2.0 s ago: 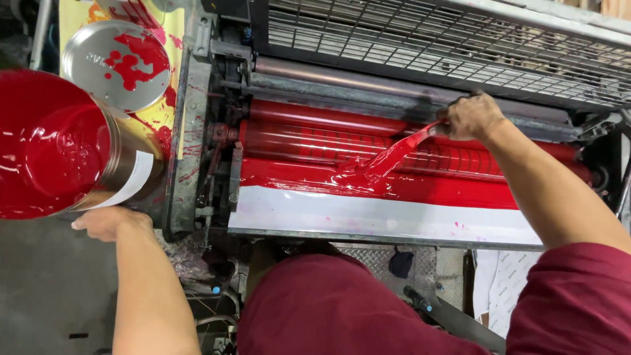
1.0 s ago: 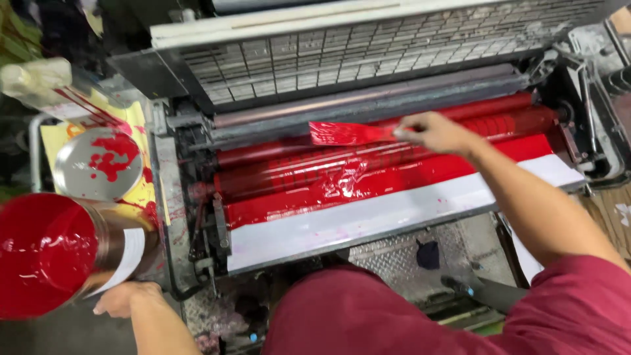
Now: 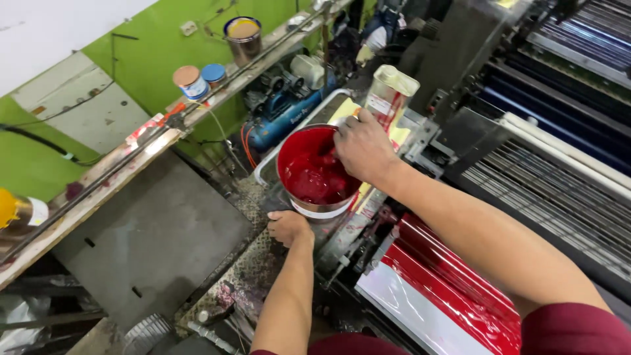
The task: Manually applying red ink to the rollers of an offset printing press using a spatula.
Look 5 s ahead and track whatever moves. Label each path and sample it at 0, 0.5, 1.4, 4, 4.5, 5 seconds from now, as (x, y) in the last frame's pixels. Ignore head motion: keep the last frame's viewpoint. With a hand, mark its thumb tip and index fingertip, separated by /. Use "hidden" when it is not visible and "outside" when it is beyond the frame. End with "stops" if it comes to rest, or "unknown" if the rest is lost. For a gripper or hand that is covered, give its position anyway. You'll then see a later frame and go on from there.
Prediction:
red ink-covered spatula: (332, 158) (334, 174) (348, 168) outside outside outside
right hand: (344, 150)/(347, 144) (343, 173)/(358, 162) (383, 198)/(398, 196) outside outside outside

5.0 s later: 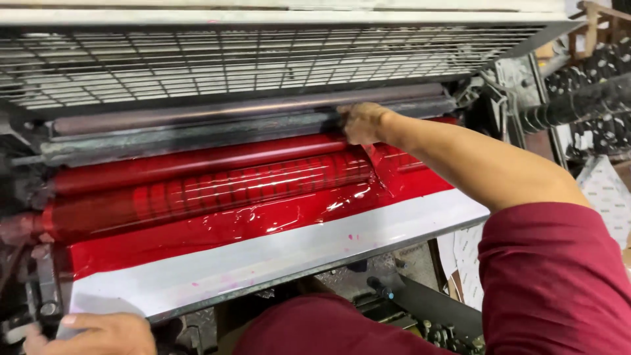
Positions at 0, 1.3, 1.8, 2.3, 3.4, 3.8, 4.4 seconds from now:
red ink-covered spatula: (375, 158) (330, 156) (260, 146) outside outside outside outside
left hand: (67, 327)/(33, 327) (94, 300)/(73, 301) (83, 338)/(40, 349) (49, 334)/outside outside (63, 354)/outside (79, 347)/(34, 349)
right hand: (363, 136)/(364, 136) (349, 137)/(354, 132) (295, 157)/(297, 161) outside outside/(35, 212) outside outside

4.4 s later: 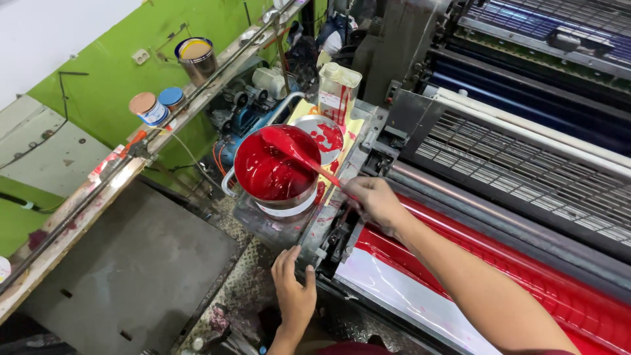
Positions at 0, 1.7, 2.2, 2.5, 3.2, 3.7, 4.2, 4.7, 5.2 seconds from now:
red ink-covered spatula: (311, 163) outside outside outside (573, 322) (566, 308) (566, 317) (552, 337) (512, 283)
right hand: (346, 185)/(345, 198) (611, 328)/(620, 334) outside outside (547, 273)/(555, 275) (529, 270)/(538, 268) (587, 318)/(588, 317) outside (524, 325)/(514, 317)

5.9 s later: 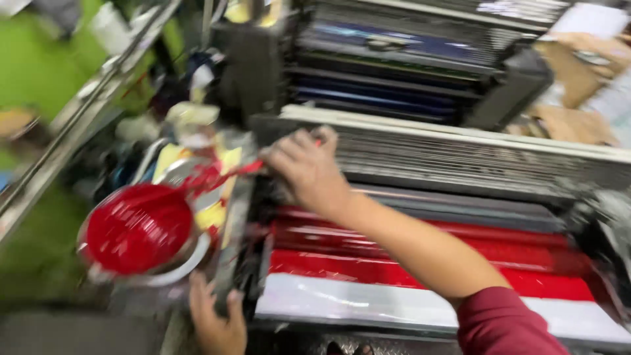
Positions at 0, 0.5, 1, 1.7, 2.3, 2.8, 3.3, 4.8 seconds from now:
red ink-covered spatula: (235, 173) (176, 214) (185, 238) (230, 198) (208, 204) (208, 218) (394, 243) (526, 263)
left hand: (235, 292)/(200, 275) (239, 301)/(206, 283) (237, 305)/(198, 286) (223, 313)/(192, 299) outside outside outside unknown
right hand: (279, 172)/(271, 158) (203, 192)/(194, 187) (208, 233)/(196, 224) (266, 192)/(277, 217) (258, 202)/(257, 192) (245, 220)/(244, 248) (431, 248)/(427, 242) (538, 256)/(550, 247)

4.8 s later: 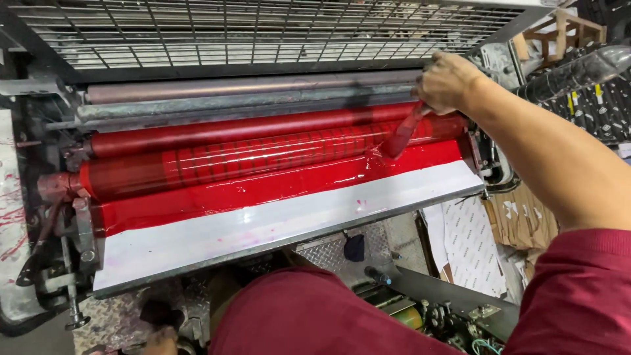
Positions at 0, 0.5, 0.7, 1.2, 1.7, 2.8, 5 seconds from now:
red ink-covered spatula: (407, 126) (344, 136) (332, 128) (302, 125) (182, 97) outside outside
right hand: (417, 115)/(428, 101) (330, 118)/(332, 115) (306, 104)/(307, 100) (274, 90)/(282, 92) (204, 78)/(197, 54) outside outside

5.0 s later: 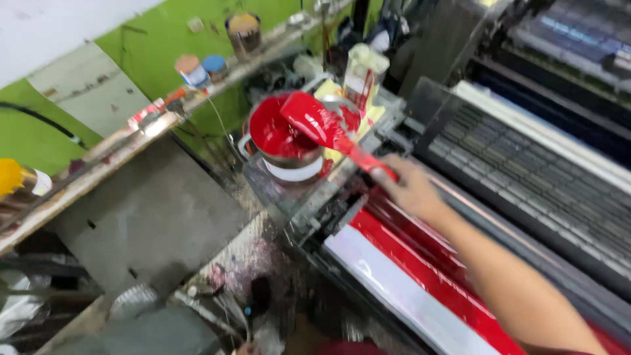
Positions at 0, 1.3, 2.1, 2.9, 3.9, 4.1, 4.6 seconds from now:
red ink-covered spatula: (337, 140) (461, 268) (462, 279) (481, 285) (481, 335) (476, 323) (401, 161)
right hand: (377, 170)/(376, 165) (517, 277)/(517, 272) (492, 292)/(492, 280) (526, 309)/(528, 296) outside outside (456, 194)/(462, 184)

